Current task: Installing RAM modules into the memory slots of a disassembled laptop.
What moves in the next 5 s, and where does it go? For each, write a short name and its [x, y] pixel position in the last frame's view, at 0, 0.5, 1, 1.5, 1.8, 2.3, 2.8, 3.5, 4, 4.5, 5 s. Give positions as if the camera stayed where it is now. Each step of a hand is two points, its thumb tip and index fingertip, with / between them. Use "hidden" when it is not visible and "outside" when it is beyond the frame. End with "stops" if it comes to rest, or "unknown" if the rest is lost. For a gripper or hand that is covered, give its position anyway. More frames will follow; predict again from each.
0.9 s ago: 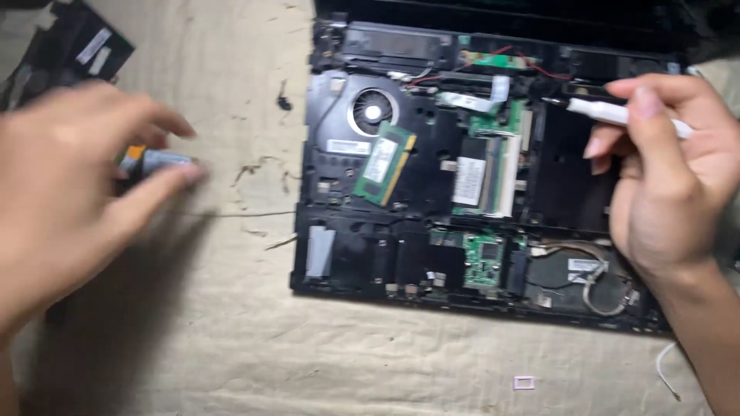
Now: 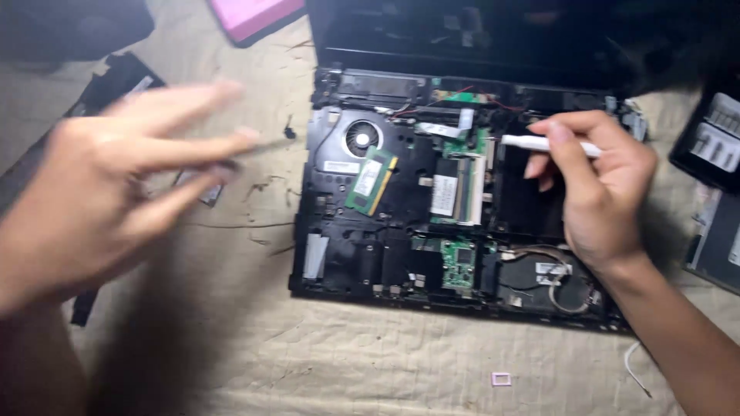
green RAM module with orange sticker: [231, 159] [398, 186] [427, 190] [436, 195] [436, 205] [426, 207] [420, 205] [439, 197] [443, 196] [443, 185] [436, 186]
white pen-shaped cleaning brush: [546, 144] [531, 157] [511, 174] [507, 177] [491, 184] [489, 195] [484, 191] [480, 182] [485, 181] [507, 184] [521, 177]
left hand: [218, 177]/[254, 141] [397, 158]/[372, 174] [419, 170]/[406, 162] [437, 192]/[464, 156] [438, 207]/[464, 161] [433, 213]/[453, 183] [423, 206]/[419, 195] [435, 223]/[459, 169] [439, 231]/[458, 148] [438, 225]/[455, 140] [434, 211]/[451, 140]
right hand: [554, 123]/[537, 129] [527, 149]/[520, 149] [497, 182]/[493, 162] [496, 186]/[488, 165] [496, 194]/[483, 178] [484, 200]/[492, 187] [487, 207]/[487, 186] [485, 197]/[481, 178] [491, 192]/[485, 174] [495, 186]/[492, 170] [503, 177]/[501, 168]

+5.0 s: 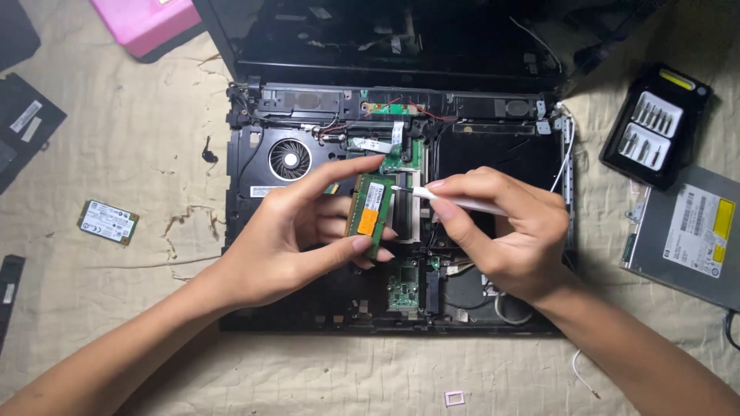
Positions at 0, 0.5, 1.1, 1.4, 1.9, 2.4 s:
left hand: [368, 243]/[383, 163] [370, 240]/[385, 165] [371, 239]/[386, 165] [371, 234]/[383, 162] [369, 229]/[380, 158] [369, 226]/[377, 154]

